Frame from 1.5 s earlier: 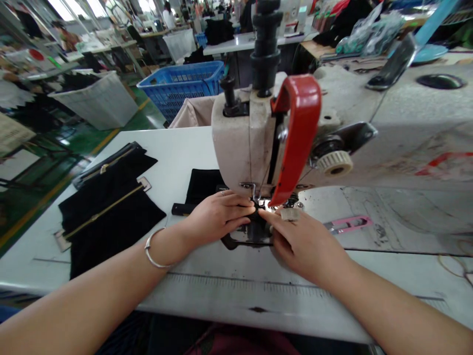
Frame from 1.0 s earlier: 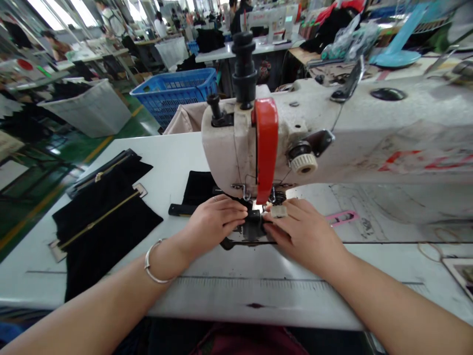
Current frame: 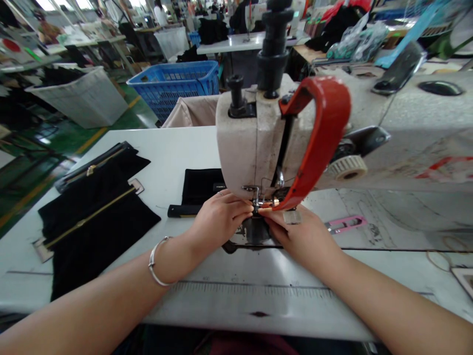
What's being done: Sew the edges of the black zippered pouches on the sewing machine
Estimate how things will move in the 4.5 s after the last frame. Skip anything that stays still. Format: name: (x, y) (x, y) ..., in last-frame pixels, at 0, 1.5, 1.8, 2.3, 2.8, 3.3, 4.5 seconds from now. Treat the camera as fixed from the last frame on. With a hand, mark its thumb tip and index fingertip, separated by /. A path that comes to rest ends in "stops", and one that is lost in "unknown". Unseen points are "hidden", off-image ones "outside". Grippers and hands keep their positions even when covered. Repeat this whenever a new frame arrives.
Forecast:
black zippered pouch: (212, 193) (207, 221) (134, 354) hidden hidden hidden hidden
black zippered pouch: (96, 220) (96, 220) (96, 220) (96, 220) (96, 220) (151, 291) outside
left hand: (253, 211)/(253, 211) (252, 287)/(243, 226) outside/(147, 342) outside (135, 252)/(128, 209) (63, 303)/(107, 276) outside/(206, 295)

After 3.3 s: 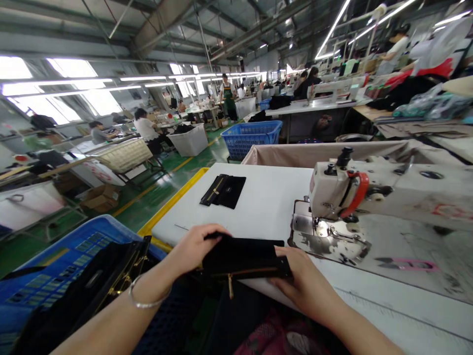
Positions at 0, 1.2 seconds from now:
black zippered pouch: (242, 259) (295, 295)
left hand: (216, 241)/(230, 237) (298, 284)/(293, 258)
right hand: (276, 278)/(266, 256) (306, 286)/(324, 295)

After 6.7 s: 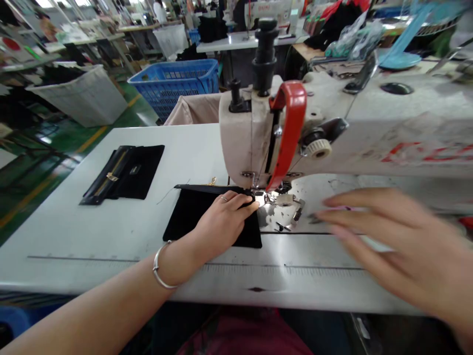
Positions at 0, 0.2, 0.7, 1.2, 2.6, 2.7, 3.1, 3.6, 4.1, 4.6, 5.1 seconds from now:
black zippered pouch: (214, 215) (213, 214) (213, 214) (214, 214) (214, 212) (213, 210) (214, 199) stops
left hand: (243, 215)/(259, 206) (244, 216)/(259, 207) (245, 215)/(260, 206) (244, 216)/(260, 207) (247, 230)/(261, 215) (247, 228)/(260, 215) (244, 220)/(258, 209) (245, 225)/(257, 224) (247, 221)/(255, 218) (241, 218)/(251, 221) (245, 217)/(250, 215)

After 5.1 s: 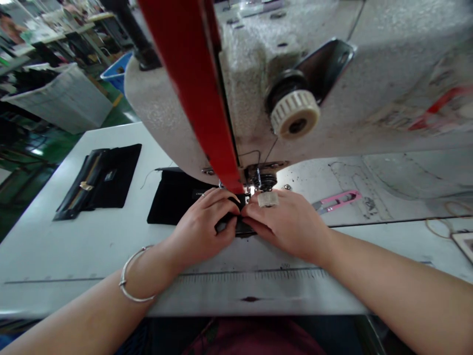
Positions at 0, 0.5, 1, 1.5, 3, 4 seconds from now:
left hand: (234, 216)/(240, 214) (234, 210)/(241, 209) stops
right hand: (247, 220)/(243, 214) (337, 219)/(321, 212) (266, 213)/(270, 211) (259, 210)/(256, 203) (259, 209)/(253, 205) (260, 204)/(257, 204)

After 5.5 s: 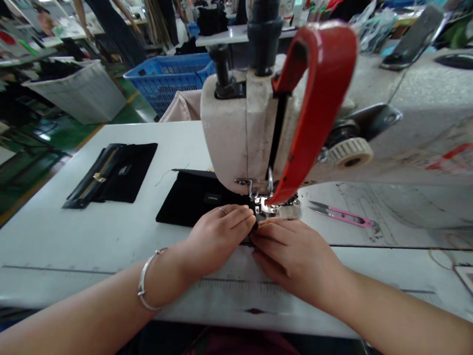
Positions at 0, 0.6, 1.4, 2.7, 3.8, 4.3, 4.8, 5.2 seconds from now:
black zippered pouch: (207, 200) (209, 194) (210, 195) (205, 180) (216, 265) (218, 262) (226, 260) (222, 251)
left hand: (249, 232)/(261, 224) (246, 226)/(254, 225) (251, 225)/(255, 228) (241, 201)/(249, 205) (225, 229)/(235, 224) (232, 233)/(249, 219) (255, 250)/(253, 219) (245, 317)/(255, 274)
right hand: (258, 251)/(251, 241) (260, 248)/(251, 239) (270, 242)/(256, 230) (261, 242)/(253, 226) (263, 242)/(246, 222) (262, 246)/(249, 227) (267, 248)/(251, 231) (264, 322)/(254, 305)

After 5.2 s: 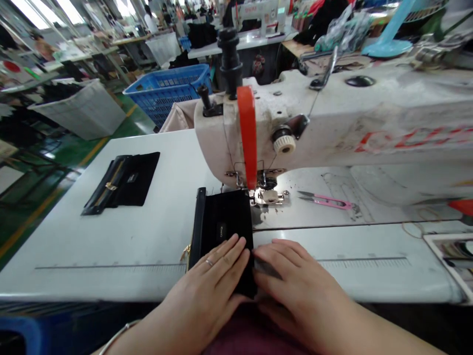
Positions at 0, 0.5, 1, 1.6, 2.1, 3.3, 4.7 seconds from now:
black zippered pouch: (223, 240) (224, 241) (224, 239) (223, 241) (222, 219) (217, 175) (218, 234)
left hand: (246, 292)/(252, 256) (243, 290)/(252, 283) (238, 294)/(250, 289) (241, 300)/(251, 299) (236, 269)/(251, 267) (239, 201)/(247, 201) (238, 221)/(250, 212)
right hand: (262, 295)/(253, 281) (261, 299)/(255, 298) (262, 304)/(257, 301) (263, 301)/(253, 297) (260, 276)/(248, 269) (256, 224)/(251, 212) (262, 224)/(250, 220)

